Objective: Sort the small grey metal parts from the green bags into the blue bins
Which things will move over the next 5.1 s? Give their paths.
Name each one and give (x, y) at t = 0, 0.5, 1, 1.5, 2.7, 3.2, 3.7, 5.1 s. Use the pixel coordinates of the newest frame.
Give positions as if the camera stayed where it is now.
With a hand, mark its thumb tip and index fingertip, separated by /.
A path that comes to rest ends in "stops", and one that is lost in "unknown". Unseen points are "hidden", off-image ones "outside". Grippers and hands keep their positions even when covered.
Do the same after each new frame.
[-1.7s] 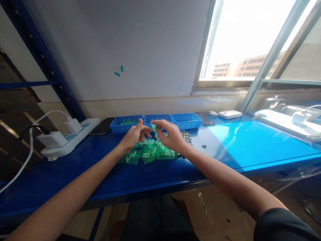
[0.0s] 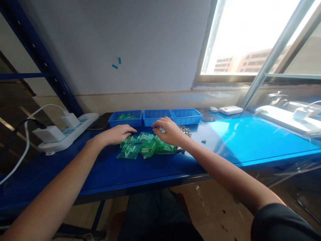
green bag of metal parts: (129, 141) (125, 145) (122, 144) (126, 143) (150, 126) (150, 131) (153, 135) (127, 116)
left hand: (133, 133)/(137, 132) (134, 138)/(136, 139) (135, 140)/(134, 141) (128, 142)/(132, 140) (150, 118)/(149, 114) (152, 124)/(149, 121) (155, 128)/(155, 125) (136, 150)/(135, 139)
right hand: (154, 130)/(152, 129) (153, 133)/(151, 131) (153, 134)/(150, 133) (153, 134)/(150, 133) (156, 122)/(156, 125) (155, 125)/(154, 126) (154, 123)/(154, 128) (157, 123)/(157, 125)

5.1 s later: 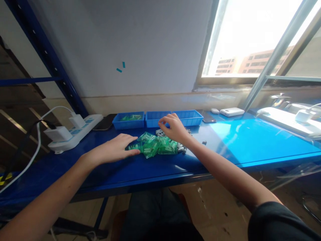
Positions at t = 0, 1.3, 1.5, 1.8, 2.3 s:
green bag of metal parts: (146, 138) (147, 132) (151, 120) (156, 123) (150, 122)
left hand: (138, 150)/(138, 139) (143, 129)/(141, 132) (146, 124)/(146, 126) (155, 128)/(154, 134) (147, 122)/(148, 123)
right hand: (159, 124)/(159, 126) (153, 132)/(153, 135) (154, 122)/(156, 134) (156, 126)/(157, 129) (155, 124)/(153, 123)

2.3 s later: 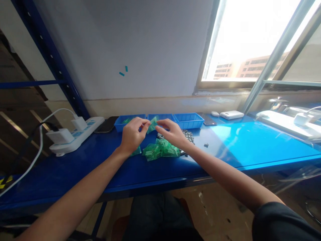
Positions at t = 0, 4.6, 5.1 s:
green bag of metal parts: (152, 125) (163, 126) (155, 126)
left hand: (150, 124)/(150, 125) (161, 129)/(160, 124) (153, 128)/(152, 124)

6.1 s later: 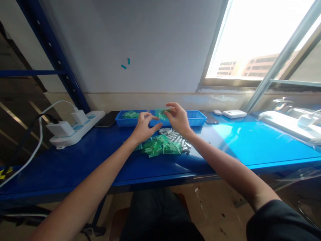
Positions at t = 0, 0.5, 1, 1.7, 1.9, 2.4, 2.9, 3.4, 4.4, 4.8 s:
green bag of metal parts: (161, 114) (157, 116) (149, 115) (136, 116) (136, 116) hidden hidden hidden hidden hidden
green bag of metal parts: (137, 147) (137, 147) (137, 147) (135, 147) (136, 145) (147, 126) (162, 113) (155, 119) (132, 108) (136, 110)
left hand: (161, 123)/(158, 121) (157, 120)/(157, 119) (149, 111)/(147, 118) (135, 147)/(138, 139) (137, 147)/(136, 141) (152, 126)/(146, 119) (151, 115)/(146, 118) (155, 115)/(155, 122) (129, 107)/(126, 101) (141, 113)/(140, 113)
right hand: (165, 113)/(164, 108) (158, 113)/(156, 121) (158, 124)/(150, 120) (154, 130)/(152, 127) (153, 132)/(152, 128) (154, 126)/(153, 126) (167, 115)/(167, 116) (158, 128)/(156, 129) (161, 117)/(158, 112) (160, 120)/(158, 118)

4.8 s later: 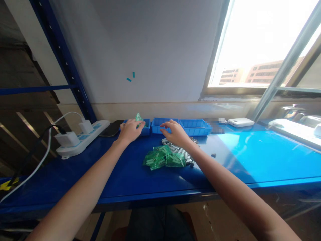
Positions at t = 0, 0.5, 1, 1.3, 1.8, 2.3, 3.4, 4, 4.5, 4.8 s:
green bag of metal parts: (157, 157) (157, 157) (157, 157) (156, 157) (152, 141) (155, 140) (157, 144) (153, 126) (163, 124) (158, 126)
left hand: (144, 122)/(143, 123) (151, 125)/(149, 123) (151, 130)/(147, 122) (149, 128)/(152, 124) (156, 125)/(159, 133) (159, 128)/(158, 134) (163, 131)/(161, 137) (156, 124)/(153, 122) (167, 131)/(166, 131) (156, 125)/(158, 128)
right hand: (162, 129)/(161, 127) (160, 132)/(159, 129) (159, 138)/(157, 134) (157, 166)/(151, 150) (156, 142)/(155, 142) (159, 140)/(157, 139) (161, 139)/(158, 139) (163, 133)/(159, 130) (168, 129)/(163, 129) (163, 135)/(157, 128)

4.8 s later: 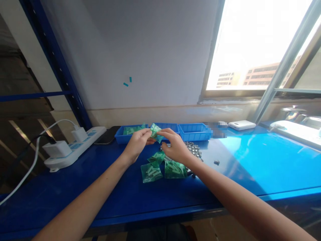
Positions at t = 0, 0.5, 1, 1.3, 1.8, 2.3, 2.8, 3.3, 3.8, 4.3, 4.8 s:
green bag of metal parts: (156, 132) (157, 137) (143, 127) (144, 129) (142, 130) (135, 130) stops
green bag of metal parts: (156, 159) (156, 159) (156, 159) (156, 159) (157, 157) (155, 146) (160, 135) (161, 135) (164, 133) (139, 125) (120, 123)
left hand: (154, 131)/(156, 134) (157, 131)/(159, 139) (140, 121)/(142, 116) (145, 128)/(147, 126) (146, 130)/(146, 127) (153, 130)/(159, 138) (161, 135)/(158, 137) (159, 132)/(158, 136) (162, 136)/(160, 134) (135, 123)/(135, 116) (119, 125)/(119, 120)
right hand: (161, 142)/(155, 134) (165, 140)/(155, 136) (163, 141)/(159, 132) (160, 142)/(158, 135) (158, 164)/(155, 153) (160, 143)/(158, 147) (161, 135)/(165, 138) (164, 134)/(166, 136) (168, 131)/(169, 133) (165, 137)/(162, 133) (161, 140)/(159, 137)

